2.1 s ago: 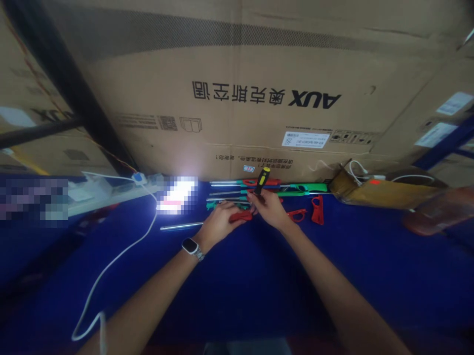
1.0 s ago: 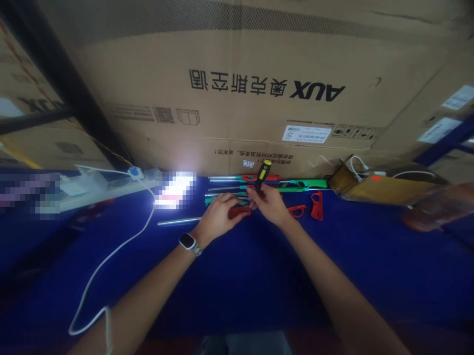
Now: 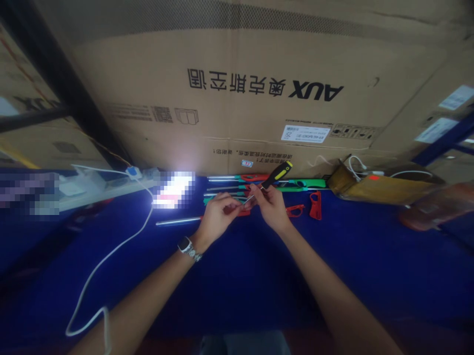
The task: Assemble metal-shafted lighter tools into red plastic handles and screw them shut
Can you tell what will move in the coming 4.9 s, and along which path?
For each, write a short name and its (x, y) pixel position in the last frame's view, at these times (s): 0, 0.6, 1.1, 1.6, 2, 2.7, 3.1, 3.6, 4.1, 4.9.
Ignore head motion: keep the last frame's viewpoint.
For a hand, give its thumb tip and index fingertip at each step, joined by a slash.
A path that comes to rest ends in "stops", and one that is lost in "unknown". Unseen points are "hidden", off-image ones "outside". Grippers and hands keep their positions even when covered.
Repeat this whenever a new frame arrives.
black and yellow screwdriver: (267, 182) (268, 182) (269, 182) (266, 182) (260, 185) (255, 185) (253, 186) (254, 184) stops
left hand: (240, 206)/(241, 210) (242, 205)/(245, 207) (243, 204)/(245, 209) (247, 219)/(244, 203) (241, 216)/(244, 210) stops
right hand: (251, 185)/(251, 193) (251, 185)/(252, 193) (250, 185)/(251, 193) (251, 187)/(253, 194) (245, 191)/(249, 197) (241, 193)/(247, 197) (240, 194)/(247, 199) (239, 194)/(241, 182) (246, 186)/(254, 185) (239, 186)/(249, 182)

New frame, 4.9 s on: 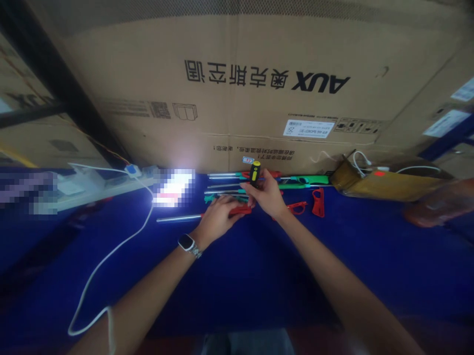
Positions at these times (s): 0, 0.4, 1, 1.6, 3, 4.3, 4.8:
right hand: (240, 184)/(250, 179) (241, 185)/(255, 183) (243, 185)/(257, 183) (242, 186)/(253, 184) (248, 184)/(248, 185) (251, 183)/(250, 186) (243, 190)/(247, 189)

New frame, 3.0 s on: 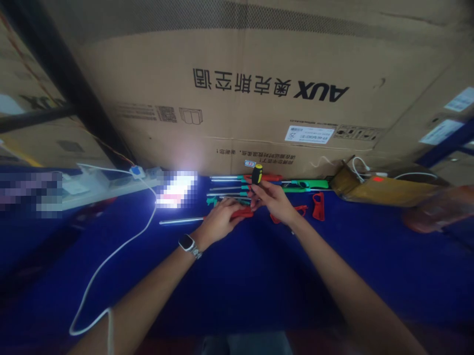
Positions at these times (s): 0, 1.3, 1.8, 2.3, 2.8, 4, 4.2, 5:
black and yellow screwdriver: (256, 182) (257, 183) (252, 184) (260, 186) (263, 188) (261, 211) (241, 221) (241, 221)
red lighter with metal shaft: (226, 216) (226, 215) (226, 215) (226, 216) (226, 216) (230, 215) (233, 212) (228, 195)
left hand: (244, 217)/(247, 211) (245, 218)/(246, 212) (244, 218)/(247, 212) (246, 218)/(249, 211) (245, 219)/(247, 212) (248, 224)/(254, 220) (247, 221)/(253, 218) (212, 179)/(213, 187)
right hand: (252, 186)/(251, 188) (255, 186)/(253, 188) (246, 192)/(250, 191) (251, 189)/(256, 186) (250, 183)/(261, 187) (260, 199)/(264, 190) (251, 224)/(245, 200) (239, 213)/(242, 204)

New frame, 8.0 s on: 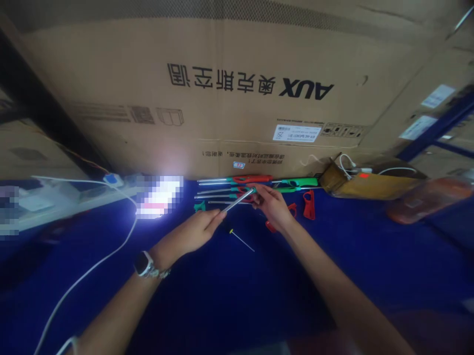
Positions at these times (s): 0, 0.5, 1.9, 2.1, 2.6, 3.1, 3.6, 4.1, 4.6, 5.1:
red lighter with metal shaft: (211, 221) (210, 222) (207, 230) (208, 232) (212, 230) (220, 214) (222, 212) (221, 214) (222, 212) (224, 205)
small green plastic collar: (255, 190) (252, 189) (252, 193) (252, 192) (232, 202) (232, 203) (232, 204) (232, 204) (233, 200) (229, 186)
left hand: (227, 216)/(220, 229) (227, 216)/(214, 230) (231, 217)/(222, 231) (230, 217)/(219, 231) (234, 215)/(228, 215) (228, 207)/(224, 216) (227, 211)/(227, 219) (224, 206)/(219, 225) (223, 201)/(224, 224) (226, 199)/(226, 216)
right hand: (256, 185)/(249, 187) (251, 190)/(250, 188) (248, 189)/(255, 192) (249, 188)/(253, 190) (229, 198)/(229, 197) (228, 200)/(236, 205) (232, 199)/(238, 202) (232, 197)/(232, 201) (236, 193)/(238, 197) (229, 201)/(229, 200)

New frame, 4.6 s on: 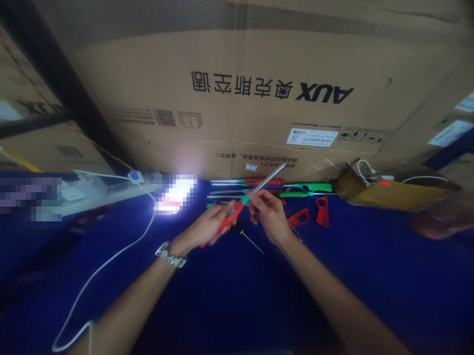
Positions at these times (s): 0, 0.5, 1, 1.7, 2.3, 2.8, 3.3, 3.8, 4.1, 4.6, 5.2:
red lighter with metal shaft: (234, 211) (236, 205) (227, 200) (233, 203) (235, 203) (234, 205) (250, 191) (257, 176) (254, 177) (249, 180) (249, 180)
small green plastic collar: (245, 200) (241, 187) (218, 181) (221, 186) (221, 190) (218, 192) (238, 186) (244, 179) (244, 178) (239, 180) (239, 180)
left hand: (236, 201)/(235, 223) (238, 199)/(237, 216) (224, 187)/(230, 196) (228, 192)/(228, 192) (230, 196)/(231, 193) (234, 201)/(234, 201) (216, 197)/(215, 195) (227, 180)/(234, 180) (230, 179)/(235, 181) (216, 186)/(220, 182) (222, 211)/(226, 209)
right hand: (249, 193)/(250, 198) (241, 201)/(241, 200) (236, 208)/(233, 201) (240, 206)/(235, 226) (240, 214)/(236, 208) (237, 216)/(233, 210) (262, 198)/(252, 185) (270, 177)/(262, 171) (269, 182)/(264, 169) (250, 205)/(247, 196) (236, 219)/(242, 221)

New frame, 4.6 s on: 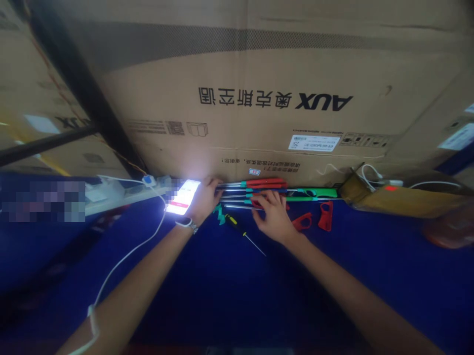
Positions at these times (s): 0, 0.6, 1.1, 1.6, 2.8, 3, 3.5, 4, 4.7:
black and yellow screwdriver: (241, 231) (245, 228) (251, 231) stops
red plastic handle shell: (299, 223) (299, 223) (299, 223) (299, 223) (310, 208) (320, 206) (296, 217) (263, 229) (231, 198)
red plastic handle shell: (326, 216) (326, 216) (326, 216) (326, 216) (326, 212) (327, 212) (313, 213) (265, 210) (257, 219)
left hand: (222, 190)/(225, 186) (227, 213)/(230, 212) (248, 209)/(252, 209) (254, 209)/(256, 209) (314, 208)/(311, 209) (323, 199)/(318, 202) (296, 207)/(294, 208) (257, 215)/(265, 215) (218, 184)/(215, 189)
right hand: (254, 208)/(251, 200) (240, 222)/(246, 223) (278, 223)/(276, 224) (287, 227)/(285, 222) (330, 220)/(329, 223) (329, 221)/(329, 225) (322, 223)/(318, 230) (275, 215)/(275, 218) (257, 227)/(257, 220)

